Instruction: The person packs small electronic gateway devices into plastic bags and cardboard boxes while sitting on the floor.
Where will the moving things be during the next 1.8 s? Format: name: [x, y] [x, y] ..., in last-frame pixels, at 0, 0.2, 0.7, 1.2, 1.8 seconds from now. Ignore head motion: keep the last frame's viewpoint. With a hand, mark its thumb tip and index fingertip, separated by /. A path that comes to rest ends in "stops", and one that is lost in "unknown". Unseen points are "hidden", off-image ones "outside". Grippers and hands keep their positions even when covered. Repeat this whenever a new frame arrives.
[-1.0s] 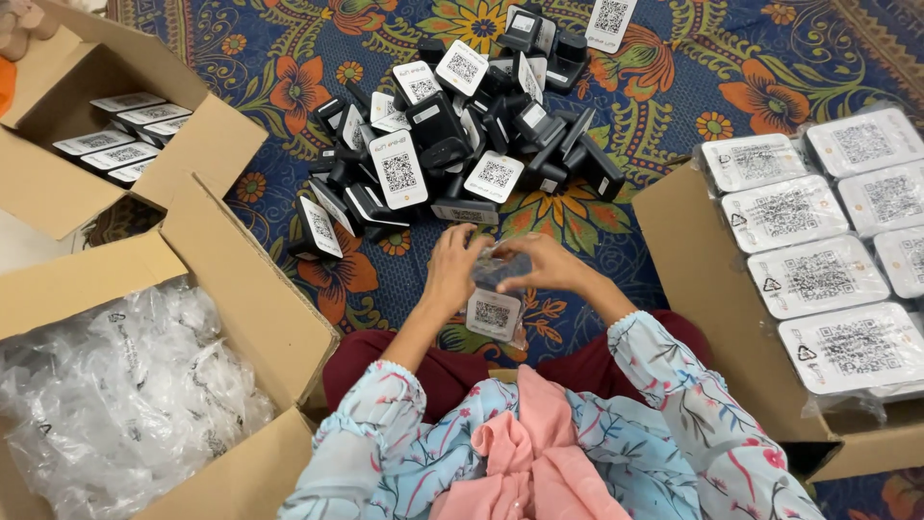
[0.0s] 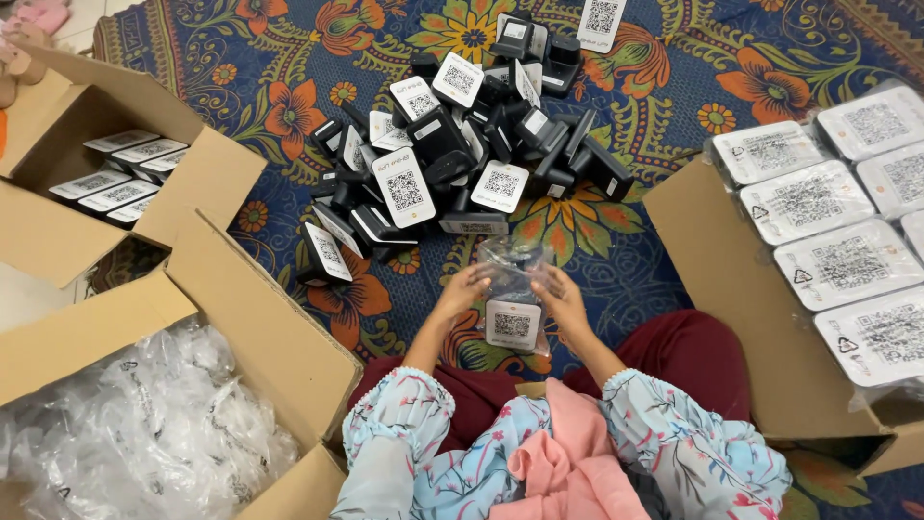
gateway device with white QR code face: [513, 324] [518, 320] [516, 319] [515, 303] [670, 242]
clear plastic bag: [514, 286] [518, 300] [515, 303] [515, 302] [673, 239]
left hand: [492, 282]/[488, 263] [495, 273]/[503, 273] [492, 264]/[484, 253] [505, 294]/[493, 277] [626, 223]/[611, 219]
right hand: [528, 288]/[540, 264] [528, 282]/[521, 272] [514, 278]/[514, 268] [541, 284]/[537, 289] [678, 273]/[734, 233]

